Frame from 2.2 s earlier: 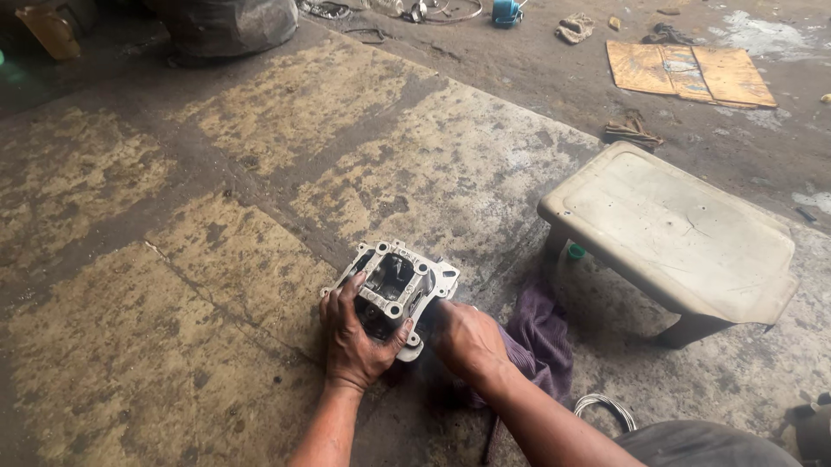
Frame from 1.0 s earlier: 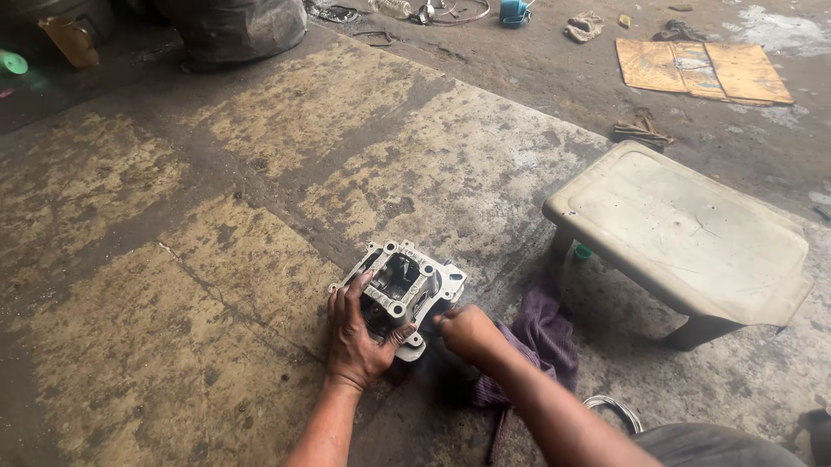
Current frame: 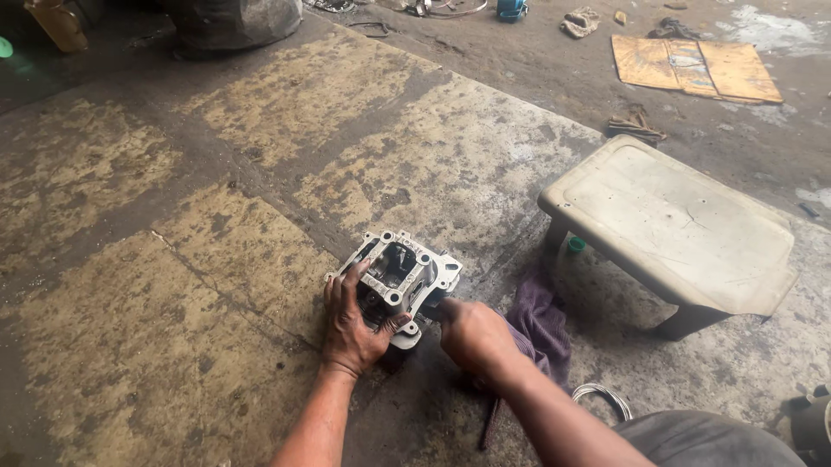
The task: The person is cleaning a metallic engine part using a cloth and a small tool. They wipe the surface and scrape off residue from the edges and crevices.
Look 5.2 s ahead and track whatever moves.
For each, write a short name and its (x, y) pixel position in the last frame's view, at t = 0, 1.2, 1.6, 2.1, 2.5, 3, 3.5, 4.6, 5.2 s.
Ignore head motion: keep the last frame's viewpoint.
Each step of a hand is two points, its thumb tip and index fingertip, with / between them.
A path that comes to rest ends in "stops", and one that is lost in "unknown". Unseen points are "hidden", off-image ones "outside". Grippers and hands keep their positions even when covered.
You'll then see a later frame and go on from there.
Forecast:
finned metal engine cylinder head: (396, 285) (396, 282) (396, 282) (395, 284) (393, 287) (382, 291) (382, 288) (380, 278) (377, 277)
small flat metal scraper: (435, 311) (440, 305) (441, 312) (451, 309) (460, 307) (471, 304) (453, 274) (430, 276) (442, 264)
left hand: (413, 316)/(363, 261) (411, 312)/(364, 260) (411, 312)/(365, 260) (409, 313)/(361, 258) (413, 307)/(356, 247) (396, 279)/(347, 224) (385, 272)/(345, 219) (386, 260)/(341, 223) (382, 258)/(343, 229)
right hand: (453, 317)/(445, 310) (448, 308)/(451, 312) (455, 314)/(450, 325) (441, 327)/(434, 323) (463, 305)/(460, 300) (482, 306)/(469, 300) (468, 285)/(462, 271) (444, 275)/(429, 267) (466, 263)/(445, 264)

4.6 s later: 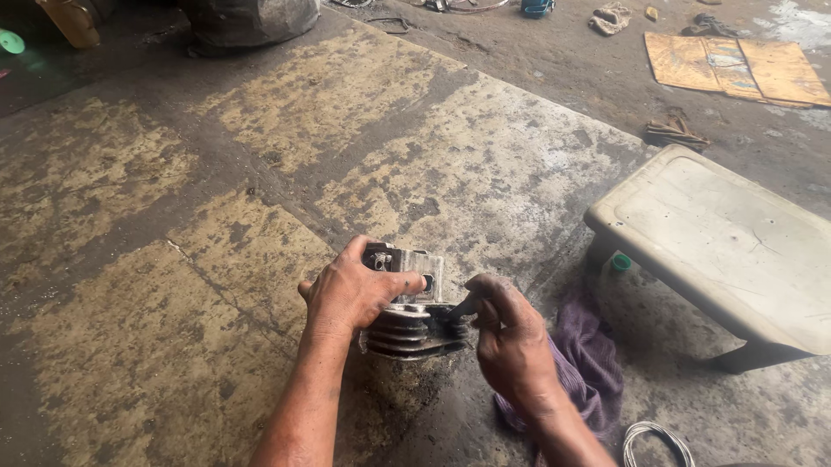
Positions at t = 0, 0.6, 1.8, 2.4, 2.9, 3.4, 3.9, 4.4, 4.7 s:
small flat metal scraper: (467, 306) (483, 296) (454, 312) (454, 312) (482, 289) (490, 282) (453, 309) (439, 323) (500, 313)
left hand: (419, 288)/(368, 244) (415, 286)/(370, 250) (415, 290)/(375, 252) (417, 295)/(373, 239) (415, 289)/(370, 242) (409, 295)/(376, 257) (416, 290)/(373, 244) (419, 293)/(369, 246) (410, 295)/(367, 264)
right hand: (483, 305)/(466, 296) (509, 295)/(486, 296) (470, 308)/(464, 298) (473, 303)/(464, 290) (508, 305)/(488, 282) (505, 301)/(502, 294) (465, 310)/(458, 298) (460, 320)/(452, 312) (510, 292)/(509, 297)

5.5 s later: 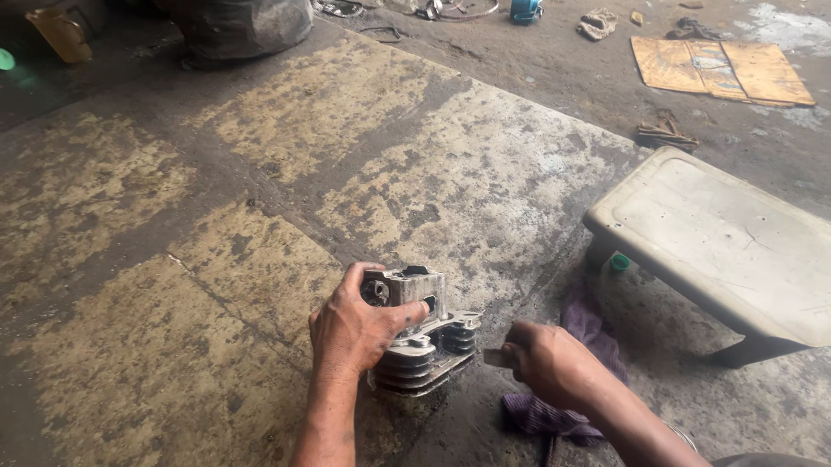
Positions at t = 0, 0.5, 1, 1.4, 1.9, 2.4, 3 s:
small flat metal scraper: (500, 358) (487, 335) (474, 331) (462, 332) (448, 334) (488, 311) (488, 296)
left hand: (421, 315)/(383, 273) (420, 314)/(383, 274) (423, 313)/(382, 272) (423, 313)/(383, 268) (422, 309)/(381, 269) (419, 298)/(375, 259) (423, 297)/(379, 255)
right hand: (508, 342)/(509, 356) (493, 333)/(499, 344) (485, 333)/(483, 328) (480, 323)/(494, 338) (463, 343)/(452, 339) (496, 317)/(502, 314) (500, 287)/(491, 289)

